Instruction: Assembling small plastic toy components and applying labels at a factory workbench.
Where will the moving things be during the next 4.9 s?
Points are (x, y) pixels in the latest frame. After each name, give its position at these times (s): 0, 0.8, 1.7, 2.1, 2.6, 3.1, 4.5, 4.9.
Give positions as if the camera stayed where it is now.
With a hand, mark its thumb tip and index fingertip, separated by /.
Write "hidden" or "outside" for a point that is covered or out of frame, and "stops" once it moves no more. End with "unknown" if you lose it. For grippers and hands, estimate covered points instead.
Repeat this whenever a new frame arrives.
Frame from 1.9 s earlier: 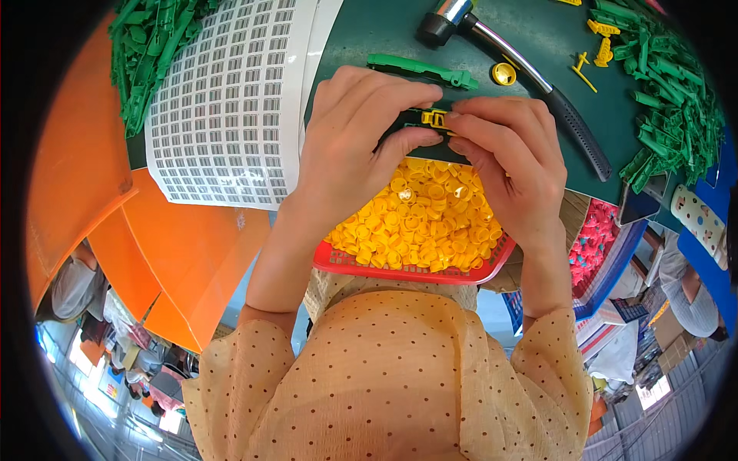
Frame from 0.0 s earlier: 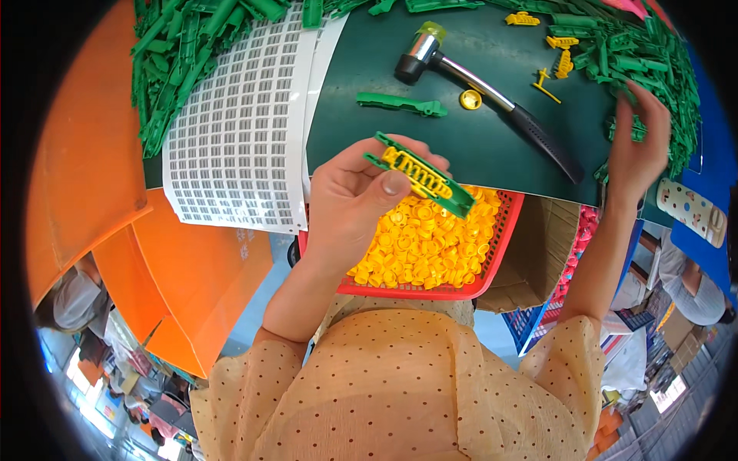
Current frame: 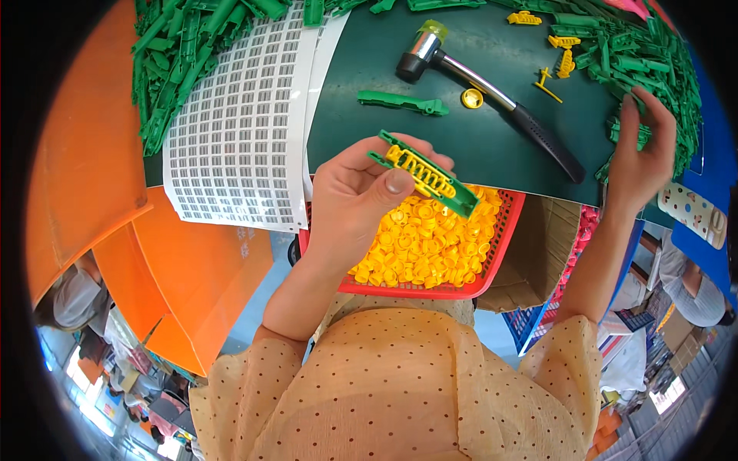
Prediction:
green plastic shell half: (429, 179) (391, 183) (378, 152) (388, 155) (417, 203) (389, 149) (370, 133) (368, 136)
yellow plastic spring insert: (420, 172) (388, 182) (387, 156) (380, 150) (428, 201) (371, 141) (376, 129) (380, 132)
green plastic shell cover: hidden (439, 144) (401, 150) (407, 154) (442, 203) (400, 156) (396, 133) (401, 136)
left hand: (402, 175)/(414, 145) (393, 198)/(390, 155) (384, 163)/(371, 125) (399, 173)/(385, 128) (425, 226)/(425, 184) (403, 171)/(401, 126) (386, 156)/(381, 134) (392, 164)/(375, 124)
right hand: (621, 103)/(627, 89) (456, 199)/(464, 158) (428, 195)/(438, 164) (422, 189)/(434, 168) (425, 236)/(428, 179) (418, 195)/(429, 162) (404, 184)/(415, 150) (404, 193)/(415, 155)

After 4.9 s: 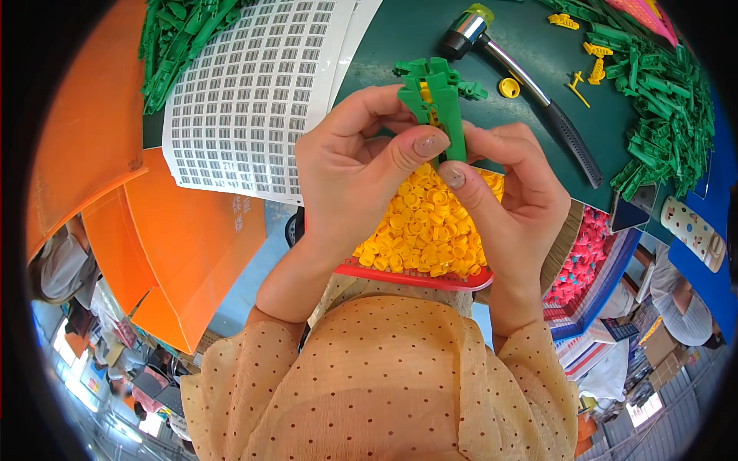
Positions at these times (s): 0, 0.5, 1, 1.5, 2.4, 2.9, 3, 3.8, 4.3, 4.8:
green plastic shell half: (415, 104) (414, 105) (407, 107) (409, 109) (414, 91) (426, 115) (430, 117) (391, 104) (403, 101) (398, 104)
yellow plastic spring insert: (429, 101) (422, 102) (416, 110) (419, 105) (425, 91) (423, 112) (427, 115) (385, 98) (410, 104) (409, 106)
green plastic shell cover: (447, 111) (440, 114) (433, 120) (438, 124) (446, 106) (467, 125) (467, 125) (447, 117) (439, 106) (435, 104)
left hand: (438, 138)/(423, 93) (428, 135)/(420, 119) (426, 134)/(416, 100) (427, 138)/(415, 107) (439, 126)/(422, 87) (408, 113)/(416, 83) (415, 117)/(420, 86) (378, 98)/(375, 77) (421, 120)/(413, 87) (423, 132)/(407, 83)
right hand: (441, 171)/(459, 133) (434, 167)/(455, 137) (433, 174)/(449, 138) (436, 169)/(453, 139) (435, 160)/(455, 129) (471, 144)/(486, 119) (459, 159)/(480, 124) (469, 149)/(476, 117) (448, 157)/(471, 119) (440, 162)/(465, 119)

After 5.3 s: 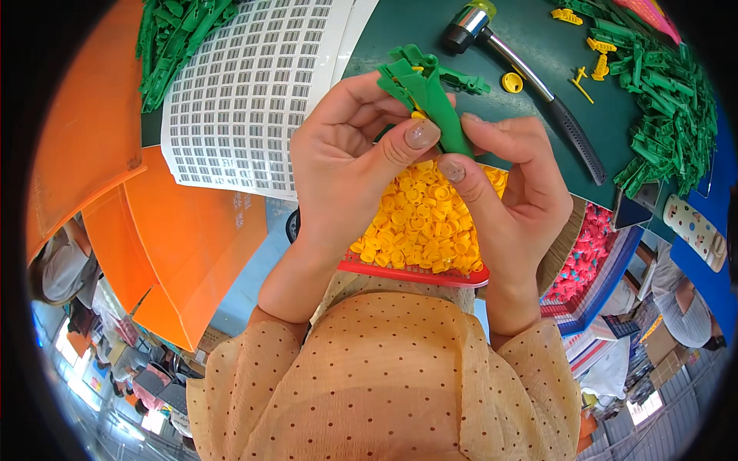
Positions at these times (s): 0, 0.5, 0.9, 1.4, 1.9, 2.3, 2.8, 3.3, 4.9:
green plastic shell half: (402, 95) (417, 127) (441, 167) (460, 186) (437, 177) (437, 192) (478, 139) (484, 141) (478, 143)
yellow plastic spring insert: (415, 104) (424, 118) (454, 167) (452, 170) (450, 173) hidden hidden hidden hidden
green plastic shell cover: (434, 101) (439, 116) (469, 170) (474, 186) (438, 186) (446, 189) (485, 139) (491, 141) hidden
round yellow cap: (512, 82) (512, 82) (512, 82) (512, 82) (512, 82) (512, 82) (509, 95) (523, 148) (499, 139)
left hand: (432, 125)/(414, 79) (450, 153)/(437, 90) (451, 192)/(466, 135) (440, 197)/(454, 161) (434, 202)/(427, 152) (466, 227)/(455, 164) (472, 151)/(487, 111) (467, 150)/(489, 115) (457, 149)/(480, 122)
right hand: (441, 163)/(466, 129) (444, 163)/(463, 131) (461, 194)/(468, 142) (464, 219)/(475, 165) (486, 198)/(494, 153) (466, 196)/(458, 157) (517, 109)/(519, 101) (509, 154)/(513, 122) (484, 163)/(496, 125)

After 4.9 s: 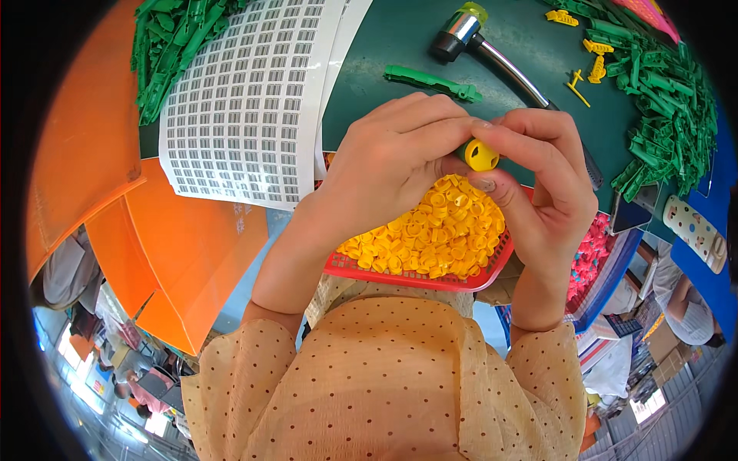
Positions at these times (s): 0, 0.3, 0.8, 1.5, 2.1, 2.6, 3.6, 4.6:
green plastic shell half: (468, 151) (467, 146) (470, 141) (518, 172) hidden hidden hidden hidden
round yellow cap: (482, 153) (482, 148) (479, 145) (556, 153) hidden hidden hidden hidden
green plastic shell half: (432, 82) (432, 82) (432, 82) (432, 82) (425, 93) (444, 106) stops
yellow plastic spring insert: (597, 69) (597, 69) (597, 69) (597, 69) (597, 69) (613, 83) (462, 146) (513, 103)
left hand: (447, 158)/(469, 130) (468, 154)/(491, 133) (475, 166)/(490, 142) (452, 149)/(461, 133) (416, 113)/(415, 94) (397, 102)/(402, 74) (436, 163)/(426, 132) (415, 133)/(419, 99)
right hand: (473, 173)/(482, 136) (468, 178)/(483, 128) (485, 141)/(448, 103) (539, 174)/(539, 133) (605, 127)/(606, 116) (606, 106)/(620, 99) (473, 171)/(482, 133) (513, 126)/(528, 114)

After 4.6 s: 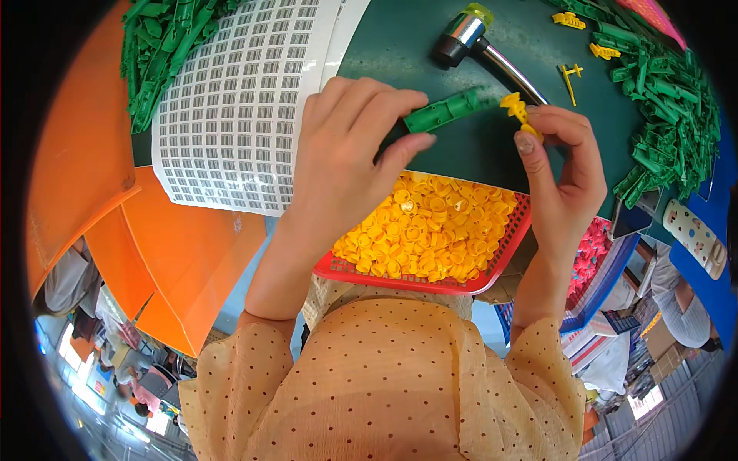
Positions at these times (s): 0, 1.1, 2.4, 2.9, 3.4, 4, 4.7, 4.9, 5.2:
green plastic shell half: (447, 109) (438, 132) (438, 136) (456, 133) (435, 160) (425, 146) (449, 180) (439, 174) (424, 166)
yellow plastic spring insert: (519, 113) (456, 135) (450, 136) (466, 137) (449, 162) (418, 142) (442, 172) (433, 169) (421, 164)
green plastic shell half: outside outside outside outside outside outside (522, 169) (520, 168) (497, 149)
left hand: (415, 141)/(420, 107) (438, 147)/(443, 121) (421, 142)/(445, 124) (419, 139)/(444, 132) (446, 190)/(446, 130) (401, 146)/(412, 93) (423, 176)/(439, 128) unknown
right hand: (518, 136)/(533, 123) (473, 154)/(481, 148) (468, 158)/(473, 144) (472, 151)/(479, 131) (456, 180)/(486, 140) (525, 17)/(532, 2) (503, 189)/(546, 126) (498, 194)/(525, 129) (537, 182)/(567, 101)

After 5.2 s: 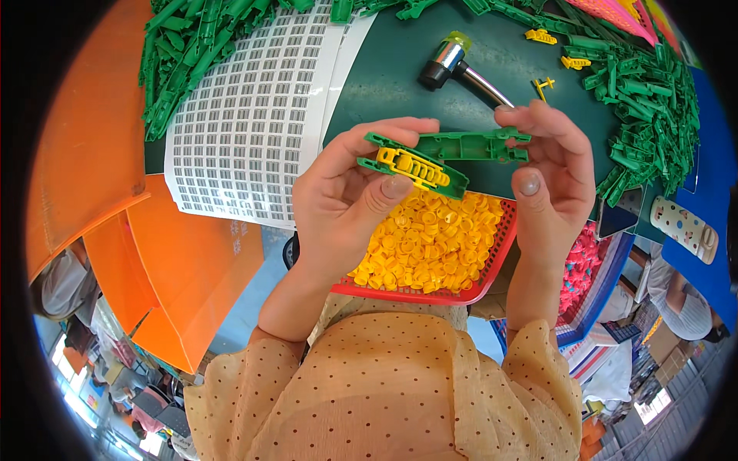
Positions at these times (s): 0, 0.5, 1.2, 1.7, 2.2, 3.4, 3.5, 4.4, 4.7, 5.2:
green plastic shell half: (415, 167) (433, 175) (439, 179) (435, 174) (430, 160) (455, 186) (436, 177) (412, 162) (409, 159) (413, 183)
yellow plastic spring insert: (413, 167) (427, 168) (435, 176) (431, 170) (425, 156) (452, 183) (433, 173) (415, 158) (411, 157) (421, 174)
green plastic shell half: (473, 146) (486, 148) (497, 135) (538, 129) (441, 120) stops
green plastic shell cover: hidden hidden hidden hidden hidden (492, 150) (479, 149) (431, 157) (425, 156) (434, 168)
left hand: (409, 179)/(411, 135) (409, 167)/(424, 136) (426, 181)/(434, 144) (422, 175)/(431, 142) (418, 155)/(423, 132) (439, 187)/(446, 144) (422, 181)/(428, 138) (418, 174)/(409, 126) (412, 168)/(402, 127) (427, 201)/(420, 150)
right hand: (512, 176)/(533, 106) (478, 174)/(485, 114) (491, 160)/(501, 108) (539, 139)/(535, 102) (602, 121)/(610, 104) (551, 149)/(549, 139) (531, 157)/(533, 145) (449, 196)/(457, 158) (440, 198)/(447, 161) (447, 204)/(458, 166)

